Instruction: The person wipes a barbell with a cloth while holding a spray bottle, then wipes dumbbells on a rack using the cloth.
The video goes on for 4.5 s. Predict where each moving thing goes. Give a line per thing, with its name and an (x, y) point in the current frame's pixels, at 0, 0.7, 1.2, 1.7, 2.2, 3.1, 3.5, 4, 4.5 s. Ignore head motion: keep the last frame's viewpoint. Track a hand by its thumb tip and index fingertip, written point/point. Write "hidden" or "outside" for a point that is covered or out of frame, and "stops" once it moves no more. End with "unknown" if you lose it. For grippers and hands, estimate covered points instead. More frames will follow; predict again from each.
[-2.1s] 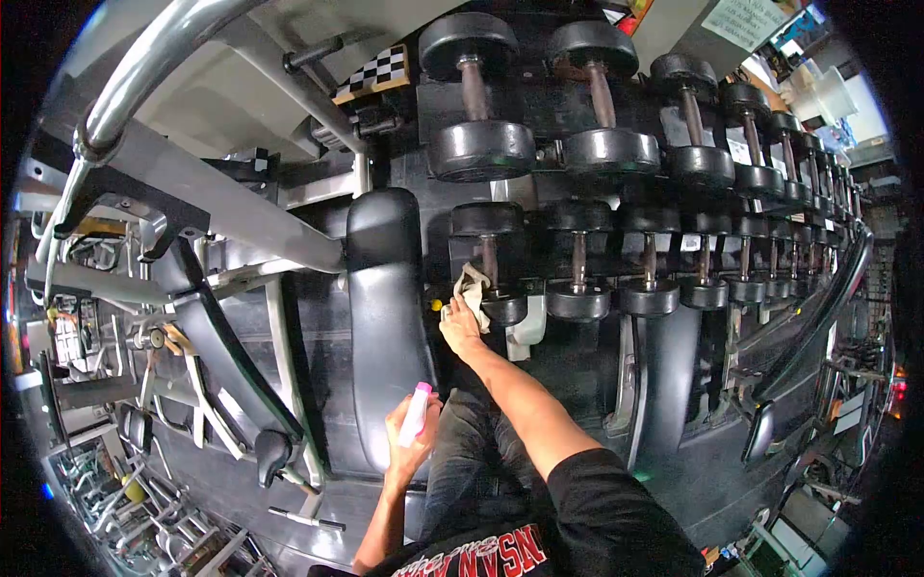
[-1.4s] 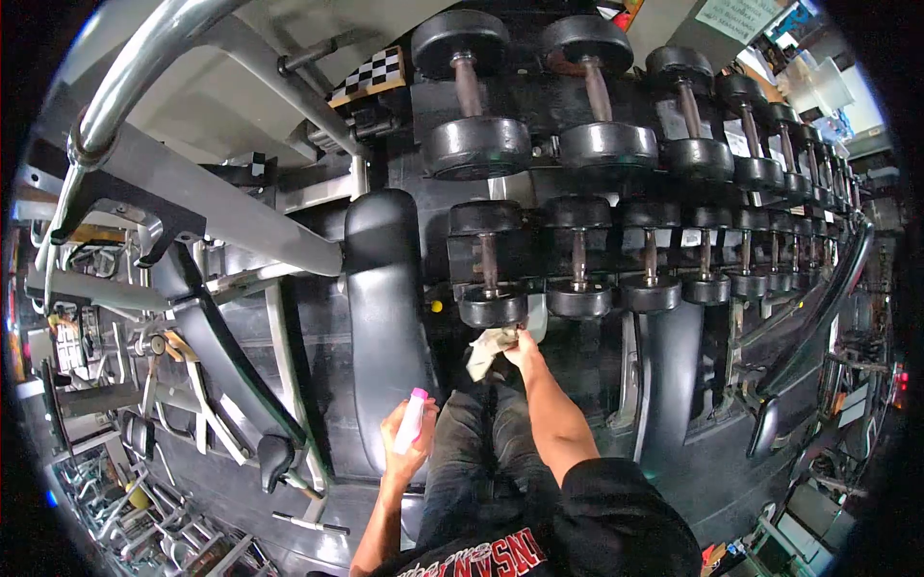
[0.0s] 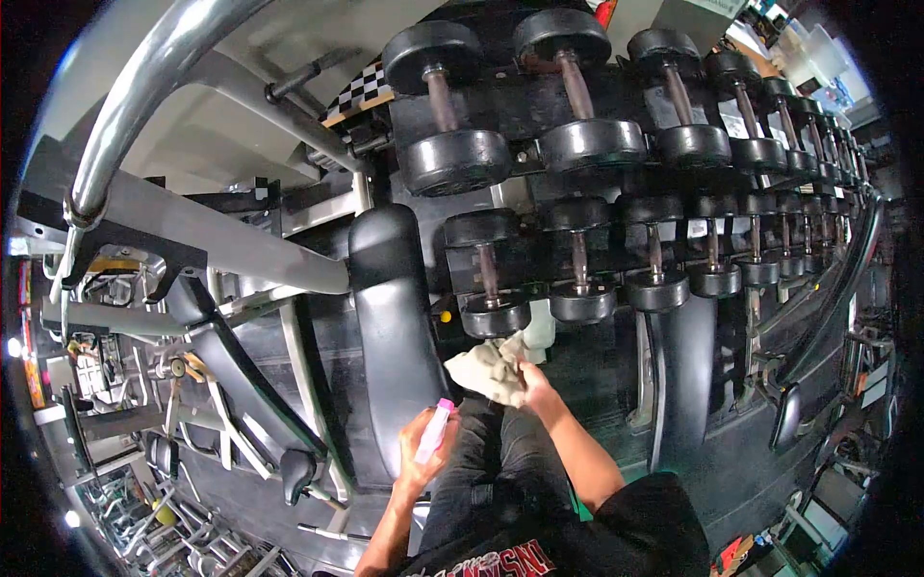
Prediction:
beige cleaning cloth: (488, 369) (453, 335) (533, 354) (637, 369) (631, 384) (636, 265) (675, 167) (701, 120) (642, 17)
spray bottle with pink nozzle: (435, 430) (431, 432) (433, 445) (453, 475) (447, 385) (461, 216) (528, 77) (549, 39) (559, 30)
left hand: (453, 423)/(453, 416) (451, 427)/(451, 421) (459, 445)/(454, 430) (484, 486)/(480, 463) (473, 396)/(471, 365) (510, 224)/(498, 202) (559, 75)/(553, 74) (566, 33)/(554, 32) (574, 29)/(567, 30)
right hand: (515, 359)/(500, 360) (483, 330)/(472, 325) (548, 351)/(533, 348) (668, 368)/(653, 343) (668, 381)/(645, 355) (682, 263)/(653, 228) (723, 167)/(691, 142) (736, 121)/(715, 105) (639, 36)/(631, 37)

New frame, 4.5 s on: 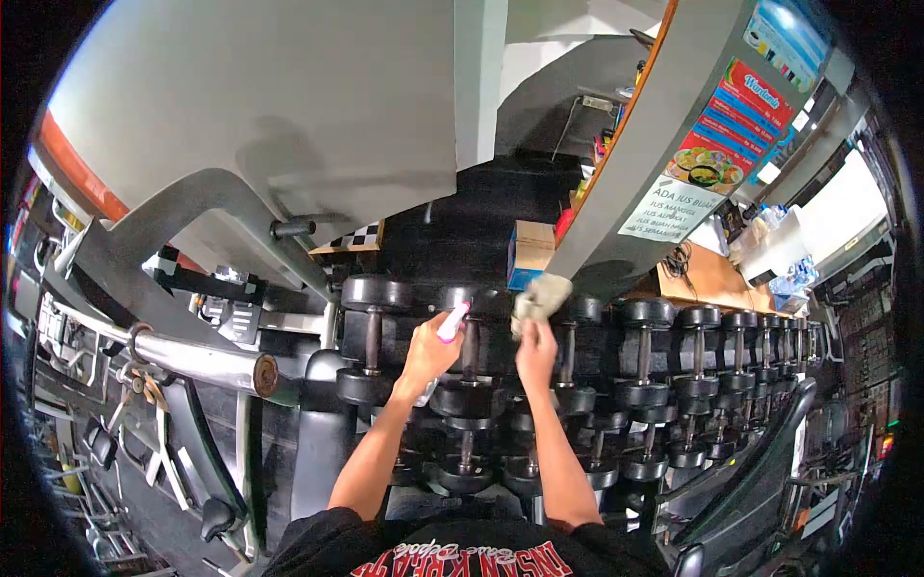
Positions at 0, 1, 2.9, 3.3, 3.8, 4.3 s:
beige cleaning cloth: (539, 300) (442, 294) (493, 283) (432, 281) (513, 310) (496, 328)
spray bottle with pink nozzle: (450, 326) (396, 412) (403, 416) (399, 418) (388, 421) (373, 421)
left hand: (460, 329)/(459, 324) (406, 423)/(411, 416) (417, 425)/(416, 418) (412, 427)/(413, 419) (404, 429)/(406, 422) (391, 427)/(392, 419)
right hand: (525, 323)/(521, 319) (437, 321)/(435, 314) (497, 280)/(495, 284) (445, 277)/(442, 281) (510, 332)/(511, 323) (514, 317)/(509, 310)

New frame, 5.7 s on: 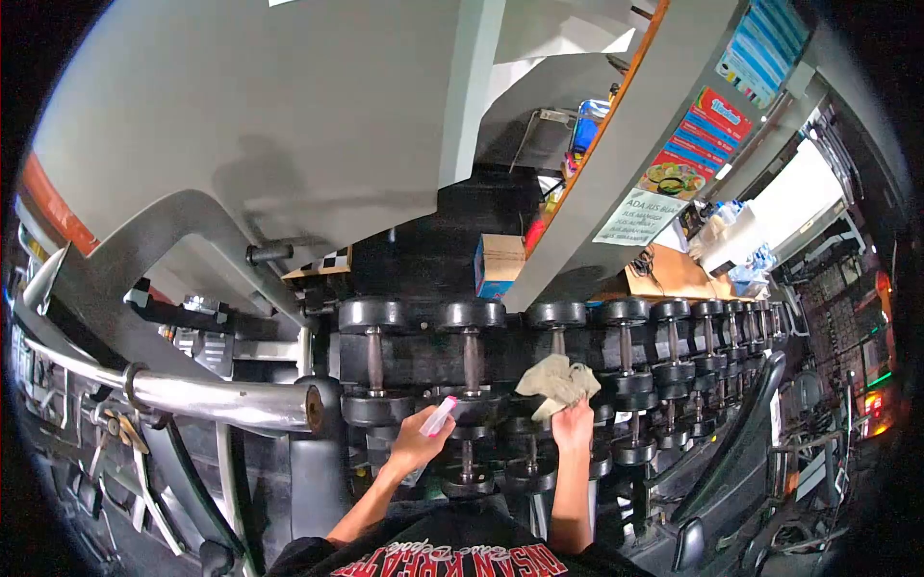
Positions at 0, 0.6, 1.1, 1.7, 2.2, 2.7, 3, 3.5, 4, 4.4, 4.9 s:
beige cleaning cloth: (557, 384) (549, 373) (466, 367) (455, 384) (516, 384) (520, 377) (448, 381) (457, 384) (499, 371) (446, 385) (480, 386)
spray bottle with pink nozzle: (437, 418) (439, 413) (415, 431) (387, 429) (387, 431) (397, 433) (397, 426) (402, 424) (415, 428) (408, 432) (410, 453)
left hand: (451, 423)/(447, 420) (452, 415)/(448, 411) (428, 433)/(426, 431) (408, 430)/(406, 423) (407, 433)/(406, 427) (416, 436)/(414, 430) (416, 428)/(415, 422) (420, 425)/(419, 421) (431, 428)/(429, 425) (426, 430)/(424, 427) (424, 456)/(424, 449)
right hand: (583, 389)/(574, 375) (561, 379)/(558, 366) (476, 381)/(471, 375) (432, 400)/(436, 399) (511, 377)/(515, 378) (484, 384)/(490, 387) (445, 378)/(447, 380) (465, 395)/(464, 391) (495, 385)/(496, 386) (431, 394)/(427, 389) (496, 388)/(497, 385)

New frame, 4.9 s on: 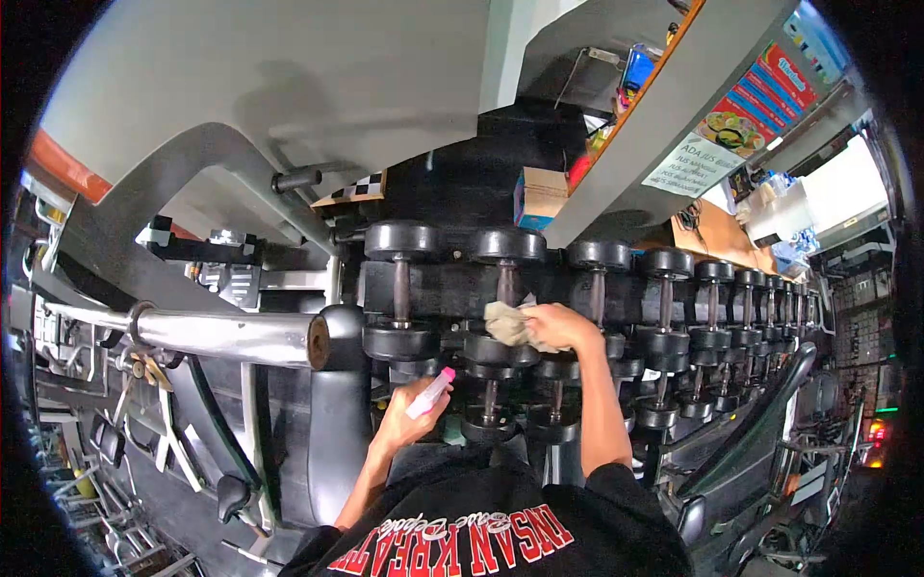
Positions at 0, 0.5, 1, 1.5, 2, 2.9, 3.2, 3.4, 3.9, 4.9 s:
beige cleaning cloth: (513, 325) (594, 384) (577, 366) (490, 328) (483, 336) (520, 334) (493, 316) (467, 312) (496, 342) (517, 383)
spray bottle with pink nozzle: (430, 394) (454, 389) (461, 397) (420, 443) (447, 467) (449, 459) (450, 456) (446, 463) (445, 452) (445, 474)
left hand: (445, 398)/(446, 390) (461, 396)/(460, 391) (472, 406)/(470, 397) (438, 447)/(438, 440) (466, 469)/(466, 460) (471, 461)/(469, 453) (472, 460)/(471, 451) (468, 464)/(466, 455) (468, 453)/(466, 445) (466, 475)/(465, 466)
right hand: (529, 328)/(530, 326) (617, 392)/(619, 380) (569, 392)/(568, 381) (454, 368)/(457, 356) (476, 383)/(468, 374) (512, 366)/(503, 354) (454, 362)/(456, 356) (447, 358)/(447, 349) (506, 381)/(490, 374) (526, 383)/(516, 375)

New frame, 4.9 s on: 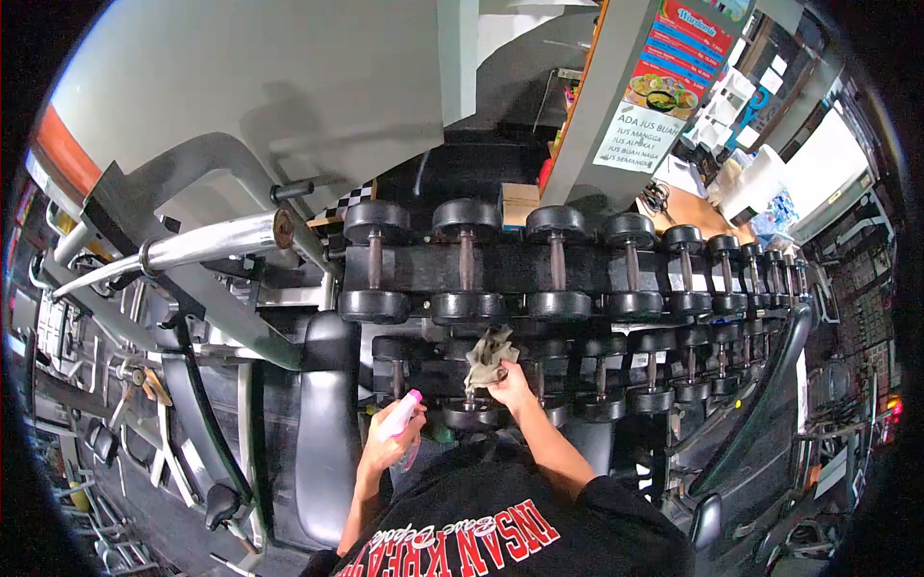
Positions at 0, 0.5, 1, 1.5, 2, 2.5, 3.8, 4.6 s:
beige cleaning cloth: (489, 356) (477, 337) (452, 362) (451, 342) (461, 351) (425, 328) (428, 289) (480, 290)
right hand: (498, 356)/(488, 348) (492, 324)/(489, 317) (466, 360)/(454, 354) (479, 325)/(475, 320) (471, 338)/(467, 336) (449, 329)/(442, 321) (428, 343)/(432, 336) (506, 325)/(499, 305)

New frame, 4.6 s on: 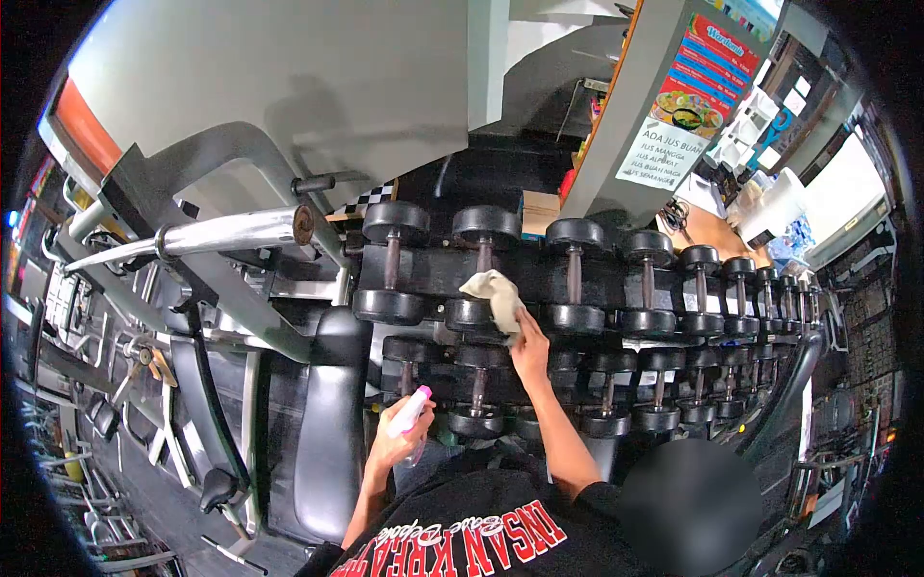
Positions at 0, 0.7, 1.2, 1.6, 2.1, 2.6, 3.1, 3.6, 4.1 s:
beige cleaning cloth: (495, 299) (475, 292) (446, 289) (478, 301) (515, 313) (515, 324) (479, 348) (487, 345) (451, 343)
spray bottle with pink nozzle: (410, 413) (410, 413) (397, 416) (405, 417) (402, 423) (412, 414) (403, 422) (414, 420) (399, 430)
left hand: (431, 415)/(431, 407) (432, 415)/(432, 407) (421, 417)/(421, 408) (427, 420)/(427, 412) (425, 425)/(425, 416) (434, 417)/(434, 410) (426, 424)/(426, 416) (435, 425)/(435, 417) (423, 432)/(422, 423)
right hand: (519, 335)/(514, 315) (462, 328)/(450, 318) (437, 337)/(439, 333) (506, 328)/(488, 311) (518, 334)/(519, 321) (515, 357)/(514, 343) (501, 330)/(491, 325) (491, 349)/(494, 339) (470, 340)/(464, 334)

